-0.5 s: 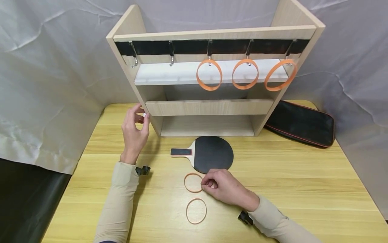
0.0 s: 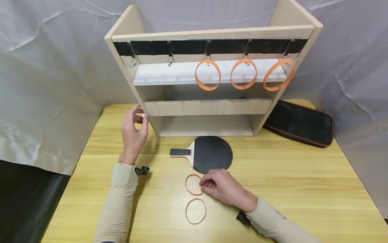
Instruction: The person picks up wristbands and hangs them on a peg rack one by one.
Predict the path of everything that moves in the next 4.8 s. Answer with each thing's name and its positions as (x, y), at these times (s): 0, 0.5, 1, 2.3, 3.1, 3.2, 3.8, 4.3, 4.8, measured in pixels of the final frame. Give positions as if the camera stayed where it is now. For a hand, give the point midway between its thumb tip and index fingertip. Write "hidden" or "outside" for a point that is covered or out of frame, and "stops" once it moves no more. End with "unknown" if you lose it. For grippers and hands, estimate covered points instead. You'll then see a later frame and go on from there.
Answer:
orange wristband: (195, 184) (193, 190) (193, 191) (190, 175) (181, 144) (181, 140) (175, 117) (171, 100) (170, 79)
right hand: (202, 187) (202, 184) (200, 185) (201, 173) (193, 148) (192, 144) (188, 125) (184, 110) (182, 92)

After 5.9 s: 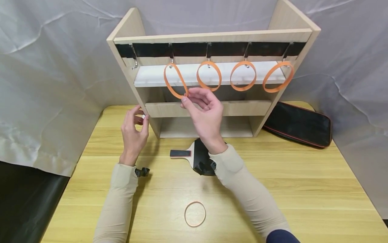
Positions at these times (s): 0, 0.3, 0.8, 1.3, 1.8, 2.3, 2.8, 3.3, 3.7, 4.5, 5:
right hand: (186, 96) (187, 99) (186, 101) (185, 107) (183, 130) (186, 142) (189, 154) (187, 168) (186, 179) (189, 195) (190, 198)

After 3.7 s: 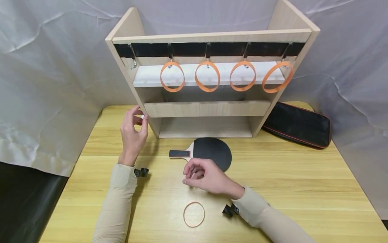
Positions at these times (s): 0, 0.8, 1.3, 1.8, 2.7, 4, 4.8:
orange wristband: (194, 215) (194, 215) (194, 215) (194, 214) (195, 215) (185, 196) (179, 183)
right hand: (185, 179) (188, 196) (189, 199) (192, 203) (193, 203) (190, 188) (188, 178)

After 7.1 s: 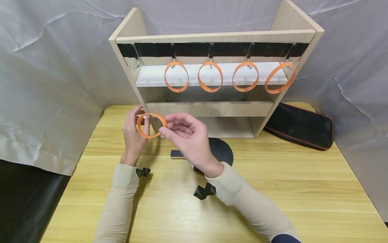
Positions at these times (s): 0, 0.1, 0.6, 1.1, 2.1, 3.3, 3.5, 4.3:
orange wristband: (152, 126) (150, 122) (150, 110) (147, 95) (143, 78) stops
right hand: (166, 126) (164, 122) (162, 108) (160, 97) (156, 83) (156, 107) (159, 112) (193, 114)

